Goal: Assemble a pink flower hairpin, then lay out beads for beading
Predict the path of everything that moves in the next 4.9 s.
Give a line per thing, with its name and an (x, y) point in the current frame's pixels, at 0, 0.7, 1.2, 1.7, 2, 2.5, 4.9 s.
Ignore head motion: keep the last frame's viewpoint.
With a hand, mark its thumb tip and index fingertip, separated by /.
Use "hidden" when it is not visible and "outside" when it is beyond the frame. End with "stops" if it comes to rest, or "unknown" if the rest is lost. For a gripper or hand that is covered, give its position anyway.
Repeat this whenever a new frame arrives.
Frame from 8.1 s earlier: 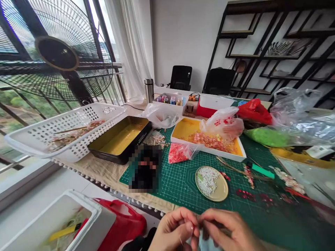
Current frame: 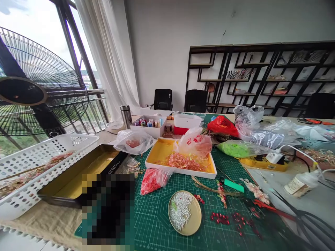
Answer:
thin wire with red bead: hidden hidden hidden outside outside outside (171, 187)

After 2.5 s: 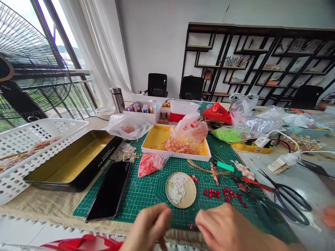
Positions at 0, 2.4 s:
thin wire with red bead: (191, 227) (169, 169)
left hand: (170, 208)/(163, 230) (193, 214)/(199, 216)
right hand: (205, 222)/(207, 235) (217, 160)/(220, 164)

